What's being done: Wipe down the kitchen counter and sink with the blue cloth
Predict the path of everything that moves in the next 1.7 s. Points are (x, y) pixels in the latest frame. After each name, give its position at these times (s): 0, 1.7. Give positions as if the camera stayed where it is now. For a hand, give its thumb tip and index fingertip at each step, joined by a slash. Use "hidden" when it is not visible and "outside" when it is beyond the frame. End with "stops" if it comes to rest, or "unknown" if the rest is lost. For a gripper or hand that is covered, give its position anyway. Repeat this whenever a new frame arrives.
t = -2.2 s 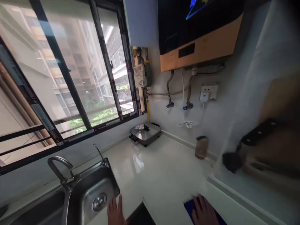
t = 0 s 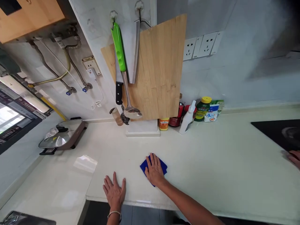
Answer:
blue cloth: (153, 169) (167, 142)
right hand: (146, 169)/(147, 157) (161, 140)/(163, 133)

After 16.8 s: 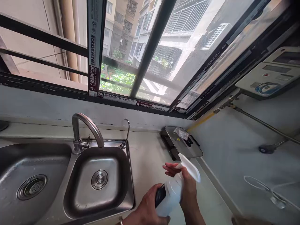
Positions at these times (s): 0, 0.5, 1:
white spray bottle: (173, 189) outside outside
right hand: (184, 169)/(173, 169) (198, 221)/(187, 202) outside/(163, 216)

